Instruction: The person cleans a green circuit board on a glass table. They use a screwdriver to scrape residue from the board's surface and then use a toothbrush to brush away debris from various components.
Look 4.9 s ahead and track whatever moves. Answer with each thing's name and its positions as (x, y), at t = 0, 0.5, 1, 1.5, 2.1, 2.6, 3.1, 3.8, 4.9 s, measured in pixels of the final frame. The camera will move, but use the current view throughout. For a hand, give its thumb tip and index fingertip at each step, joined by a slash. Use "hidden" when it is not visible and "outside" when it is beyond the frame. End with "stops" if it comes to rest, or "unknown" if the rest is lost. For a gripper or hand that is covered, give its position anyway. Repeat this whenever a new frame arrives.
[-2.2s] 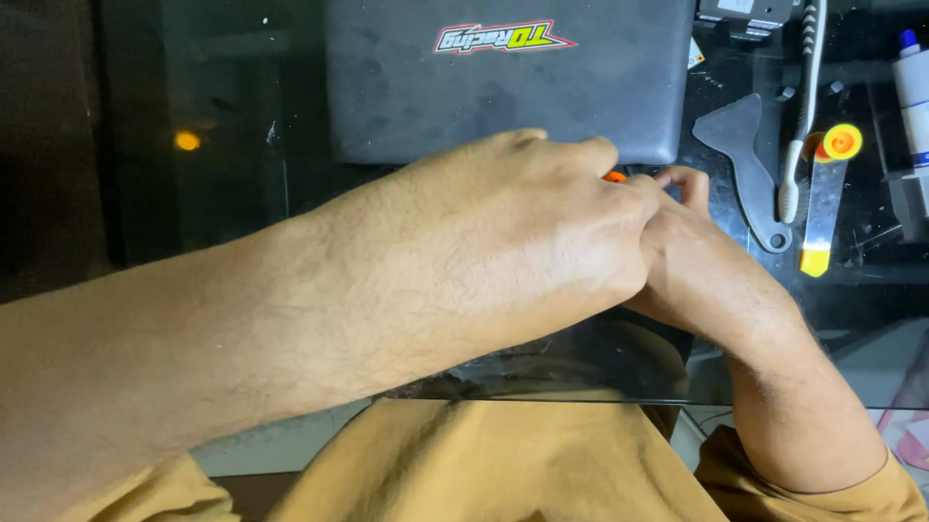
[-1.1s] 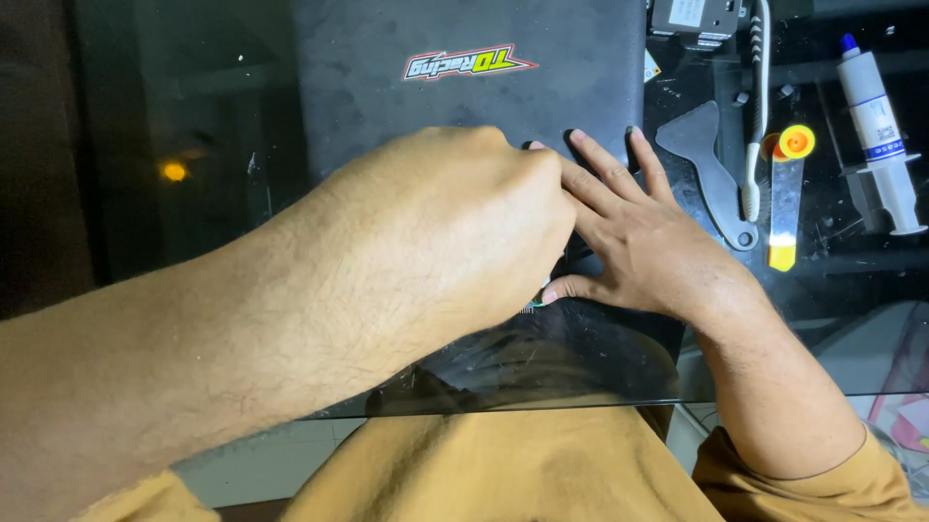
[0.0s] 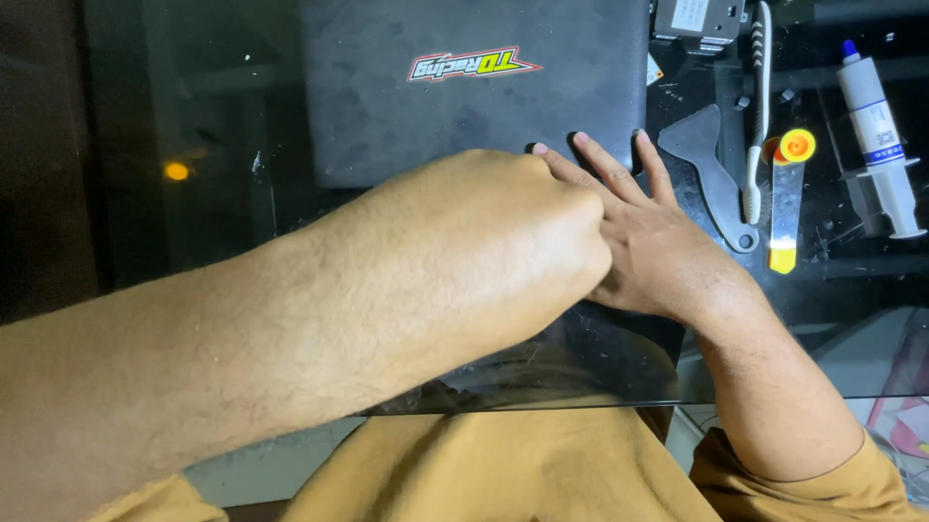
white and grey toothbrush: (761, 116) (761, 116) (761, 116) (761, 116) (761, 116) (761, 116) (761, 116) (761, 116) (754, 94)
thin black and silver screwdriver: hidden hidden hidden hidden (302, 298) (131, 215) (156, 216) (248, 205) (241, 189)
orange-handled screwdriver: hidden hidden hidden hidden hidden (591, 200) (590, 211) (708, 137) (703, 74)
left hand: (580, 235)/(577, 205) (511, 246)/(514, 173) (524, 238)/(549, 198) (498, 249)/(495, 170) (415, 230)/(367, 246) (265, 269)/(264, 262) (295, 254)/(277, 246) (326, 255)/(289, 243) (327, 256)/(291, 244)
right hand: (548, 282)/(524, 173) (554, 282)/(526, 179) (552, 280)/(525, 180) (550, 273)/(515, 177) (537, 297)/(518, 176) (593, 254)/(631, 208) (611, 236)/(616, 198) (779, 132)/(718, 95) (742, 83)/(798, 32)

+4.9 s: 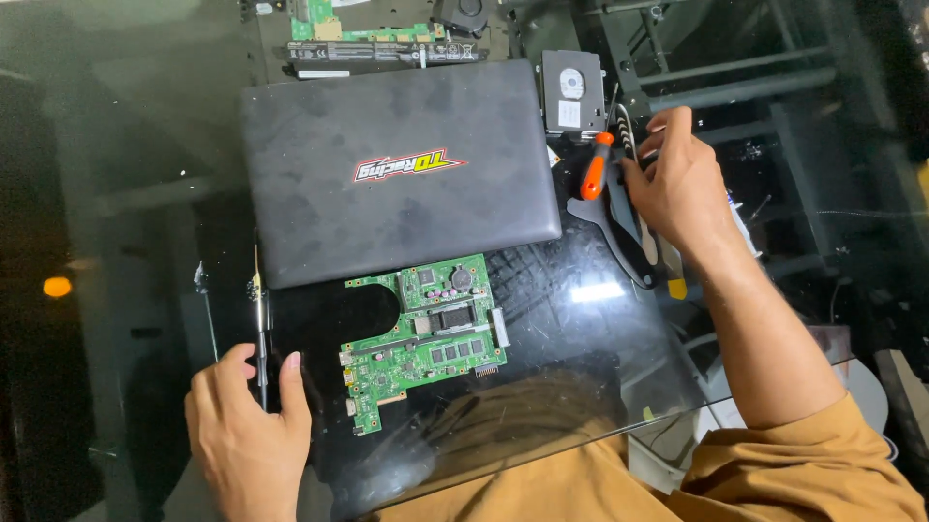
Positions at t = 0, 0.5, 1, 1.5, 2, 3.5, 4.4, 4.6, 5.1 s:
green circuit board: (427, 336) (427, 336) (427, 336) (459, 347) (450, 247) (456, 268) (450, 258) (452, 266) (453, 256)
white and grey toothbrush: (633, 174) (556, 285) (326, 338) (289, 354) (395, 275) (397, 291) (377, 287) (388, 285) (400, 287)
left hand: (291, 361)/(251, 355) (357, 404)/(293, 378) (334, 399)/(327, 393) (395, 389)/(353, 371) (333, 297)/(333, 288) (371, 292)/(323, 319) (364, 292)/(317, 321) (380, 288)/(328, 319) (381, 291)/(331, 322)
right hand: (624, 168)/(652, 132) (579, 286)/(577, 262) (496, 378)/(526, 322) (516, 353)/(527, 315) (519, 231)/(494, 204) (524, 240)/(500, 222) (527, 236)/(488, 214) (532, 238)/(487, 221) (539, 229)/(500, 207)

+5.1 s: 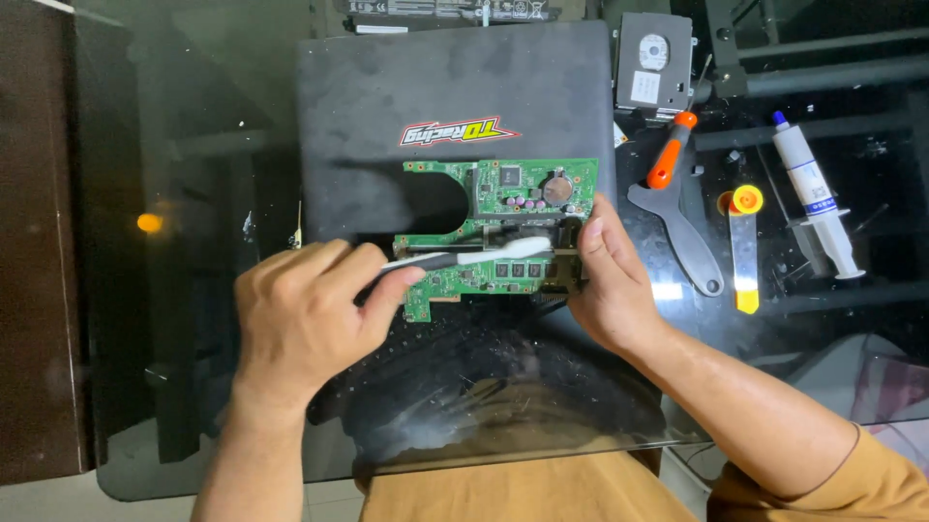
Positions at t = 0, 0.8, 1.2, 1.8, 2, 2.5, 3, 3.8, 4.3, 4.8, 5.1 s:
green circuit board: (498, 235) (493, 250) (491, 256) (489, 257) (494, 259) (498, 258) (502, 254) (509, 254) (503, 306) (501, 309) (494, 306)
white and grey toothbrush: (436, 261) (453, 262) (442, 268) (430, 283) (420, 271) (435, 277) (392, 278) (372, 273) (307, 169) (245, 174) (237, 177)
left hand: (415, 263)/(362, 288) (431, 266)/(373, 290) (427, 270)/(367, 293) (417, 279)/(354, 306) (402, 267)/(343, 294) (409, 278)/(349, 302) (369, 277)/(317, 303) (345, 275)/(299, 309) (374, 317)/(361, 290) (355, 271)/(317, 271) (362, 289)/(314, 287)
right hand: (593, 216)/(553, 187) (581, 228)/(540, 210) (579, 233)/(536, 211) (580, 237)/(541, 217) (593, 235)/(549, 206) (597, 232)/(558, 203) (604, 233)/(562, 204) (605, 234)/(576, 203) (562, 377)/(558, 386) (590, 393)/(588, 384) (599, 379)/(597, 385)

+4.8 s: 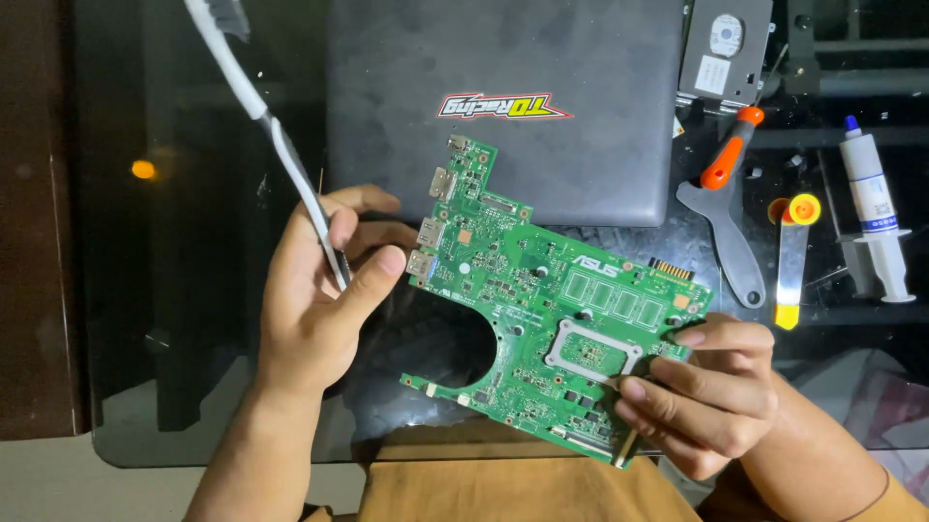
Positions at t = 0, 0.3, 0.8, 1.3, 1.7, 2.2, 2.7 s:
green circuit board: (544, 312) (539, 308) (533, 303) (531, 304) (586, 268) (538, 248) (522, 270)
white and grey toothbrush: (276, 138) (269, 141) (252, 151) (260, 150) (306, 229) (469, 293) (432, 283)
left hand: (391, 258)/(347, 253) (399, 280)/(345, 273) (391, 293)/(337, 283) (392, 291)/(339, 278) (285, 287)/(337, 297) (441, 296)/(385, 293) (408, 284)/(350, 290)
right hand: (627, 406)/(625, 397) (639, 393)/(637, 399) (638, 379)/(643, 393) (636, 382)/(638, 390) (692, 277)/(697, 263) (627, 267)/(613, 201) (607, 289)/(586, 229)

